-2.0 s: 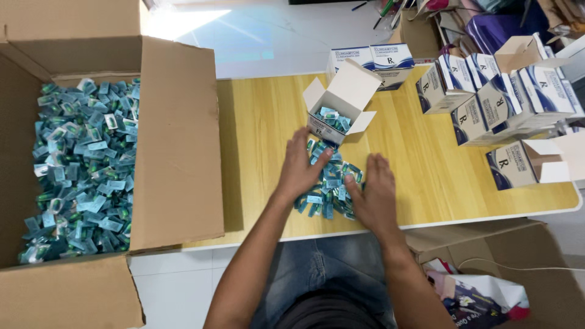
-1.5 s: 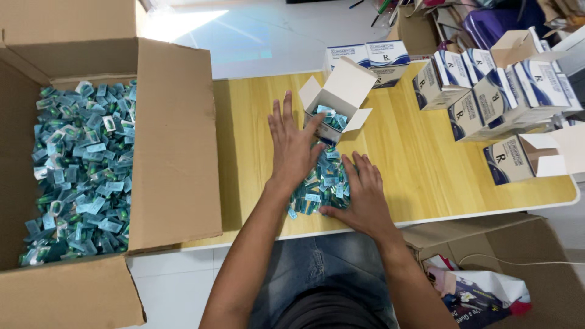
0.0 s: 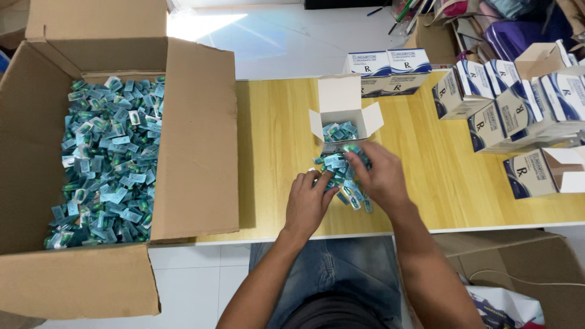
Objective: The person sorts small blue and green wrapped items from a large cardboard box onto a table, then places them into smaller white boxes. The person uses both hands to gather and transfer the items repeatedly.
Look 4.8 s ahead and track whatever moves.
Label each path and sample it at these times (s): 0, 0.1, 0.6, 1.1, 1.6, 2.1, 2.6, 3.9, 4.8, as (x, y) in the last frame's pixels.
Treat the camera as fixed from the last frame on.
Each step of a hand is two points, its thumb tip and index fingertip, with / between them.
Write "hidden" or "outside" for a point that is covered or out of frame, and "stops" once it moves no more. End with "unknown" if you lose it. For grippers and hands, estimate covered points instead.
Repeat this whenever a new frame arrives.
handful of blue-green wrapped items: (355, 154) (364, 134) (358, 93) hidden hidden hidden hidden hidden hidden
handful of blue-green wrapped items: hidden hidden hidden hidden hidden hidden (337, 186) (352, 96) hidden
left hand: (338, 191)/(330, 173) (337, 190)/(330, 173) (337, 191)/(329, 174) (335, 189)/(328, 173) (333, 192)/(327, 178) (334, 188)/(327, 171) (341, 193)/(330, 180) (336, 195)/(328, 174) (333, 189)/(328, 186)
right hand: (348, 155)/(354, 148) (355, 135)/(362, 130) (353, 92)/(346, 92) (357, 113)/(356, 101) (339, 210)/(371, 167) (326, 202)/(335, 161) (336, 194)/(334, 175) (337, 86)/(348, 91) (339, 190)/(351, 167)

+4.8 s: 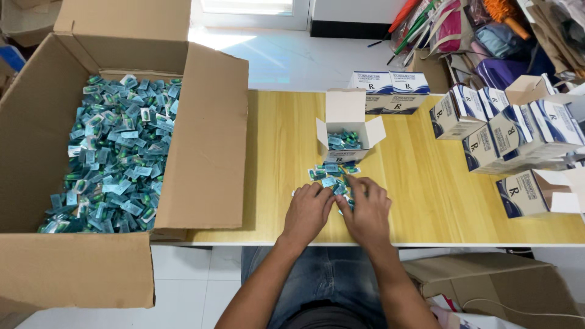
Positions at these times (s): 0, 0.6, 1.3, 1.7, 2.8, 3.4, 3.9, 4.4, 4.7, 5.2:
pile of blue-green wrapped items: (335, 184) (334, 180) (335, 182) (335, 183) (332, 186) (334, 196) (334, 198) (331, 195) (335, 195) (331, 190)
handful of blue-green wrapped items: hidden (339, 187) (366, 128) (346, 111) hidden hidden hidden hidden hidden hidden
left hand: (333, 199)/(329, 196) (330, 188)/(324, 187) (330, 183)/(325, 183) (331, 187)/(325, 186) (316, 177)/(308, 160) (327, 187)/(329, 171) (325, 205)/(308, 178) (328, 223)/(314, 192) (330, 225)/(308, 177) (326, 202)/(322, 185)
right hand: (339, 199)/(352, 178) (333, 190)/(338, 180) (355, 121)/(362, 118) (338, 107)/(343, 104) (333, 195)/(355, 169) (320, 218)/(343, 173) (372, 210)/(379, 189) (352, 217)/(359, 190) (337, 226)/(356, 173) (341, 198)/(346, 185)

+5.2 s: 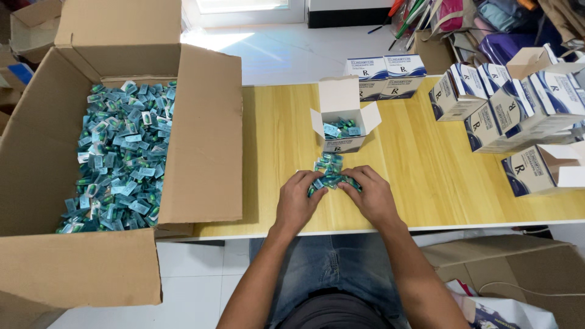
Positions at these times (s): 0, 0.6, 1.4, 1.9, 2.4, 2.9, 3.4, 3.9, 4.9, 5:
pile of blue-green wrapped items: (330, 177) (331, 176) (333, 177) (334, 177) (333, 179) (332, 178) (341, 184) (334, 177) stops
handful of blue-green wrapped items: (315, 186) (310, 183) (309, 184) (329, 114) (330, 120) hidden hidden hidden hidden hidden
left hand: (325, 190)/(321, 173) (323, 187)/(314, 169) (325, 181)/(321, 174) (349, 115)/(341, 103) (345, 117)/(338, 98) (357, 118)/(338, 102) (349, 140)/(341, 130) (347, 199)/(325, 167) (334, 196)/(326, 174) (337, 198)/(324, 169)
right hand: (340, 185)/(344, 172) (347, 180)/(349, 173) (348, 181)/(348, 172) (349, 181)/(349, 173) (349, 183)/(349, 174) (349, 183)/(348, 174) (349, 181)/(349, 173) (344, 180)/(344, 172) (349, 168)/(355, 154) (347, 182)/(355, 163)

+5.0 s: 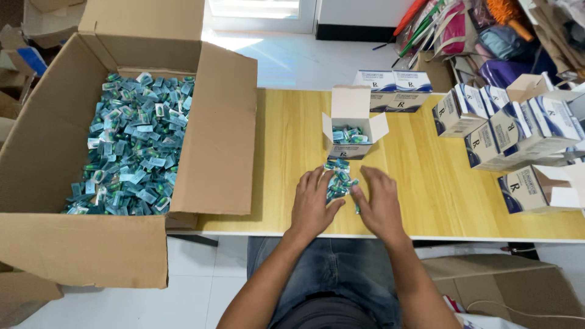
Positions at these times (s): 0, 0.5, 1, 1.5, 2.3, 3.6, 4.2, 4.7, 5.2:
left hand: (341, 201)/(331, 171) (342, 199)/(336, 168) (342, 199)/(336, 170) (342, 198)/(339, 169) (340, 197)/(333, 171) (329, 210)/(313, 175) (337, 193)/(332, 173) (333, 186)/(332, 171) (327, 183)/(330, 174)
right hand: (352, 185)/(362, 167) (344, 187)/(347, 162) (345, 187)/(349, 163) (344, 187)/(344, 163) (342, 186)/(342, 161) (359, 204)/(368, 176) (342, 194)/(345, 172) (344, 185)/(344, 174) (351, 180)/(349, 171)

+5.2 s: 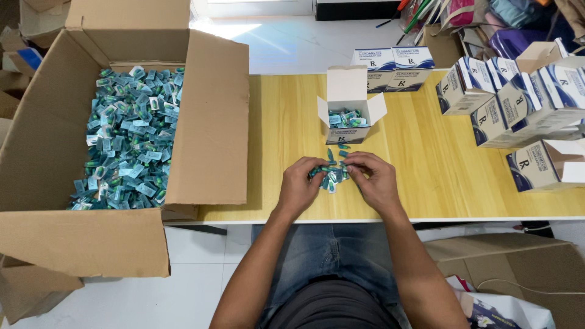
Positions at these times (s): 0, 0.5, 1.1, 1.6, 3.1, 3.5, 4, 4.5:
left hand: (323, 173)/(326, 163) (332, 180)/(332, 159) (322, 174)/(318, 150) (308, 197)/(324, 161) (340, 197)/(331, 156) (339, 193)/(335, 163) (334, 187)/(329, 171) (333, 183)/(323, 158)
right hand: (348, 168)/(345, 159) (346, 171)/(344, 157) (358, 170)/(361, 147) (369, 195)/(354, 158) (350, 185)/(353, 152) (343, 179)/(342, 168) (350, 176)/(350, 168) (348, 176)/(352, 156)

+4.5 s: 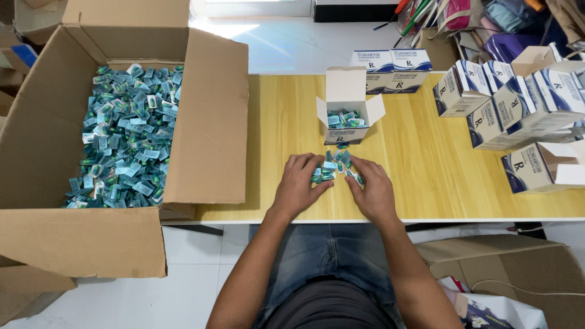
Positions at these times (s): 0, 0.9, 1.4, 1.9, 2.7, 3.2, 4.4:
right hand: (347, 177)/(351, 157) (338, 183)/(340, 161) (350, 175)/(350, 164) (343, 179)/(339, 167) (360, 170)/(362, 161) (344, 180)/(345, 163) (335, 175)/(332, 159)

